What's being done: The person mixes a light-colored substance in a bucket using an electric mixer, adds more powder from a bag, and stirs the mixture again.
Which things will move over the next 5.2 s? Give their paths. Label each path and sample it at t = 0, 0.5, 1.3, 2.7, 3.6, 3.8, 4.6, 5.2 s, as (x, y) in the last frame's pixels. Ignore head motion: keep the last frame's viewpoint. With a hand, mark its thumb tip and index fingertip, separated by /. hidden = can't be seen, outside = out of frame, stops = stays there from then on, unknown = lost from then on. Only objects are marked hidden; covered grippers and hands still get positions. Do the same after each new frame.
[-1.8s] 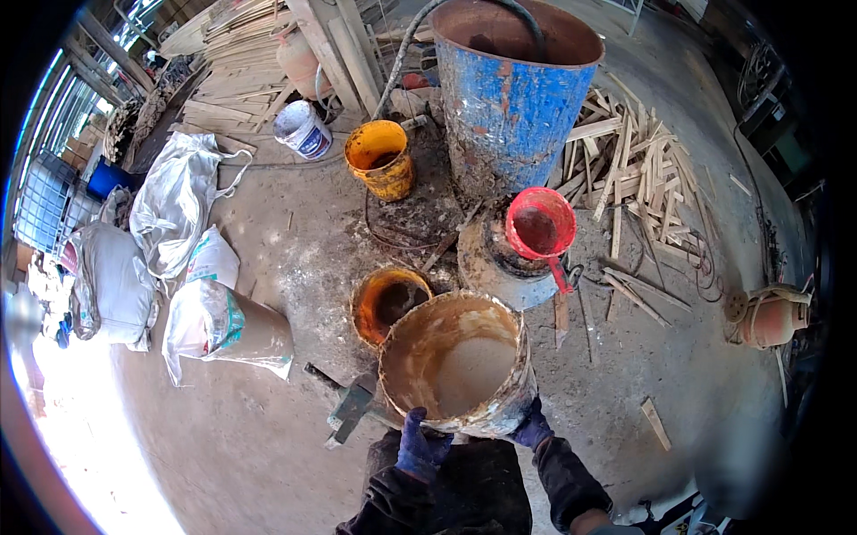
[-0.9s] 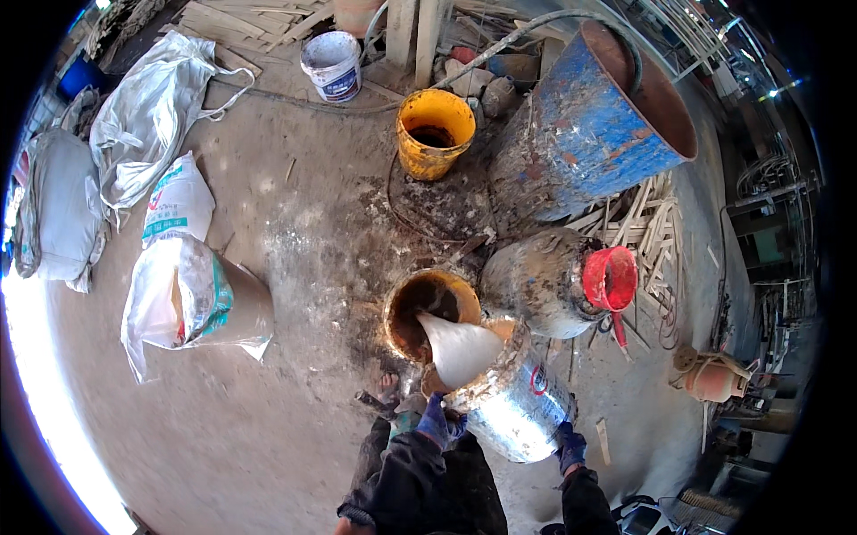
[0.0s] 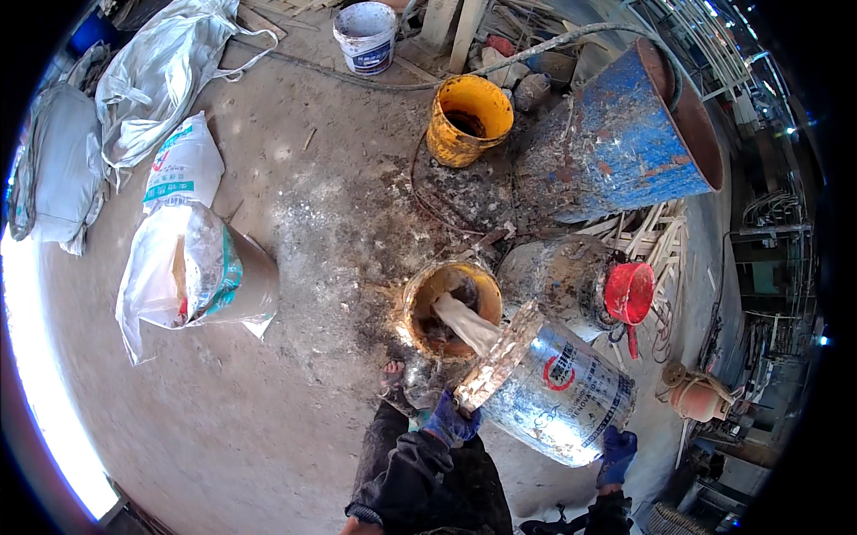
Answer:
stained metal bucket: (549, 388) (550, 392) (504, 402) (554, 385) (544, 380) stops
powder-coated scoop with red handle: hidden hidden hidden hidden (199, 270) (212, 276) (229, 261) (221, 256)
open powder sack with white liner: (194, 276) (194, 276) (194, 276) (194, 276) (194, 276) (198, 269) (190, 257) (189, 260)
left hand: (457, 383)/(475, 387) (459, 399)/(475, 399) (522, 448)/(515, 433) (375, 465)/(379, 461) (151, 296)/(136, 284) (158, 293)/(153, 289) (143, 271)/(146, 274) (140, 271)/(143, 273)
right hand: (610, 429)/(616, 438) (612, 448)/(622, 452) (526, 480)/(519, 478) (561, 449)/(550, 456) (198, 312)/(218, 312) (207, 320)/(229, 321) (225, 273)/(224, 279) (232, 270)/(241, 270)

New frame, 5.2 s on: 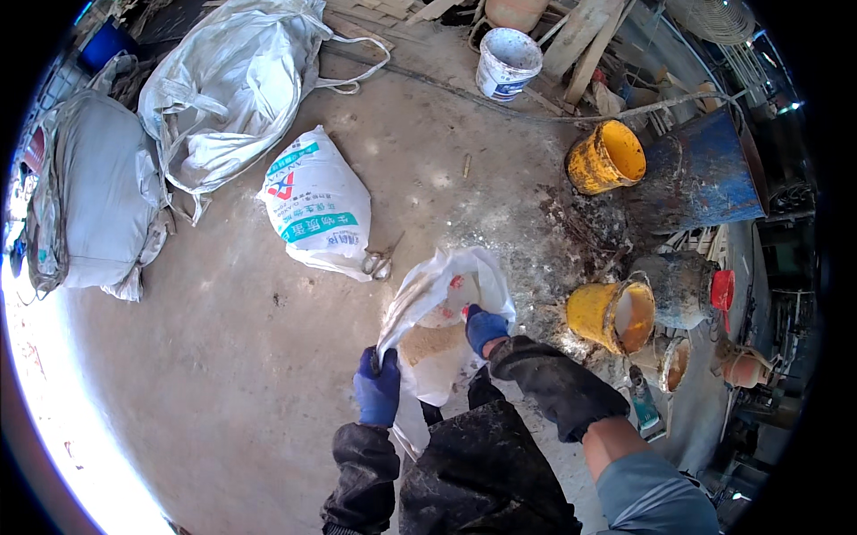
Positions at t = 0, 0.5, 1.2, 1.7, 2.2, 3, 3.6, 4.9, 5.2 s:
powder-coated scoop with red handle: (442, 305) (436, 339) (426, 365) (447, 357) (455, 352) (620, 336) (636, 320) (654, 313) (549, 333)
open powder sack with white liner: (445, 321) (438, 337) (434, 350) (451, 345) (447, 352) (428, 333) (421, 337) (441, 341) (445, 342)
left hand: (392, 353)/(389, 352) (399, 366)/(395, 365) (407, 387)/(402, 393) (424, 380)/(417, 388) (411, 379)/(407, 377) (387, 368)/(382, 363) (375, 378)/(369, 373) (405, 379)/(401, 377) (415, 373)/(413, 374)
right hand: (467, 319)/(474, 316) (472, 377)/(462, 372) (460, 394)/(448, 386) (476, 368)/(472, 374) (497, 381)/(482, 382) (634, 372)/(634, 379) (623, 337)/(623, 343) (639, 339)/(635, 342) (582, 380)/(570, 375)

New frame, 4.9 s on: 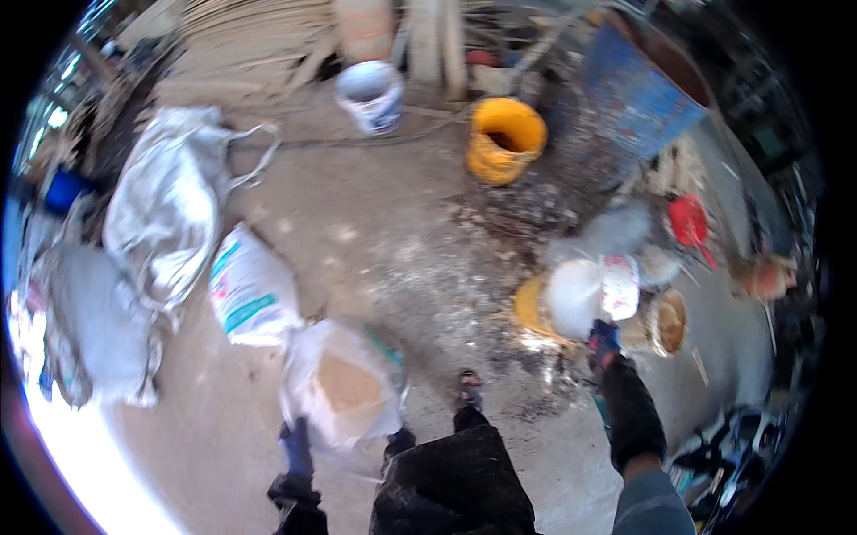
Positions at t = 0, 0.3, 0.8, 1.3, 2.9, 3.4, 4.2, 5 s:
powder-coated scoop with red handle: (611, 288) (412, 365) (384, 364) hidden (353, 389) (400, 404) (594, 296) (604, 297)
right hand: (599, 323)/(596, 328) (456, 409)/(454, 403) (403, 382)/(407, 376) (387, 372)/(389, 369) (388, 411)/(397, 414) (460, 441)/(461, 440) (588, 328)/(589, 330) (606, 335)/(614, 329)

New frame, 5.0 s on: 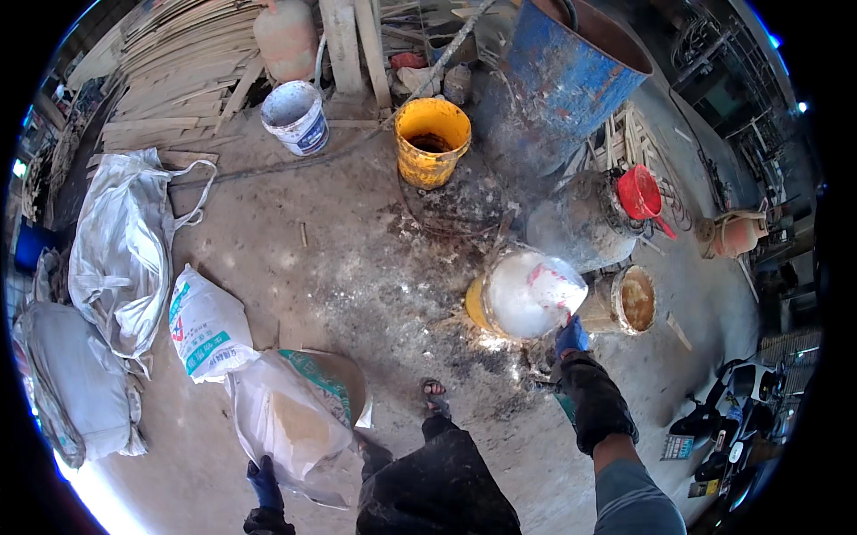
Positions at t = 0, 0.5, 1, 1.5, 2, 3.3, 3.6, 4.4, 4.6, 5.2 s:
powder-coated scoop with red handle: (553, 289) (483, 310) (406, 359) (342, 395) (295, 417) (553, 284) (559, 282) (568, 281) (562, 280) (432, 393)
left hand: (266, 457)/(268, 453) (273, 451)/(275, 448) (268, 450)/(272, 453) (274, 454)/(276, 453) (269, 454)/(273, 459) (280, 475)/(266, 469) (285, 482)/(270, 476) (285, 480)/(267, 469) (284, 480)/(265, 471) (304, 469)/(293, 462)
right hand: (560, 327)/(569, 320) (508, 358)/(509, 362) (356, 411)/(356, 409) (365, 445)/(359, 446) (347, 435)/(353, 438) (548, 323)/(557, 323) (552, 325)/(561, 322) (561, 323)/(572, 318) (558, 323)/(567, 319) (474, 429)/(474, 428)

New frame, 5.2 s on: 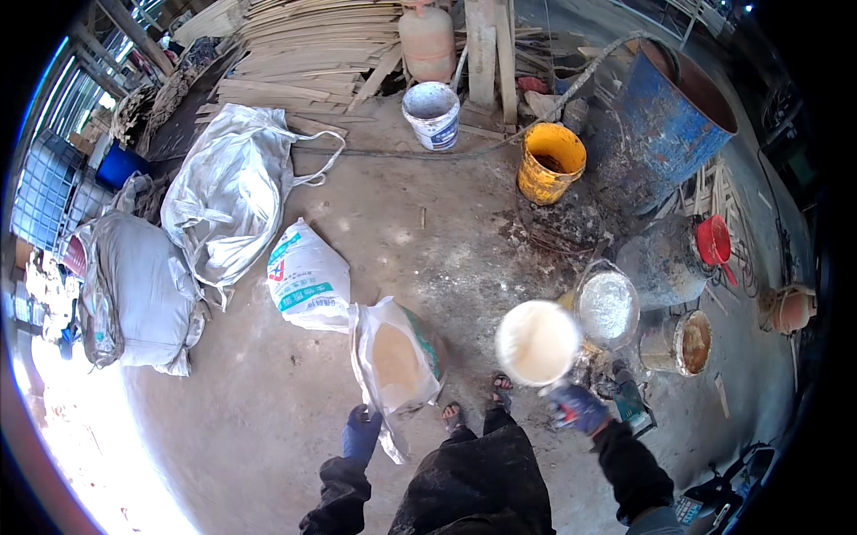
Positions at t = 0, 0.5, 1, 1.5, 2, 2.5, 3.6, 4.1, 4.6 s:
powder-coated scoop with red handle: (538, 344) (404, 366) (464, 375) hidden hidden hidden hidden hidden hidden
teal electric mixer: (629, 399) (629, 399) (629, 399) (600, 413) (608, 408) (609, 401) (612, 384) stops
left hand: (379, 416)/(367, 409) (370, 420)/(370, 416) (555, 422)/(543, 390) (591, 397)/(588, 390) (594, 406)/(590, 400) (593, 400)/(583, 392) (596, 384)/(588, 378) (588, 384)/(584, 378) (590, 377)/(587, 373)
right hand: (552, 394)/(550, 396) (414, 397)/(414, 400) (649, 411)/(660, 392) (602, 403)/(601, 396) (617, 394)/(619, 393) (622, 386)/(623, 386) (626, 372)/(625, 370) stops

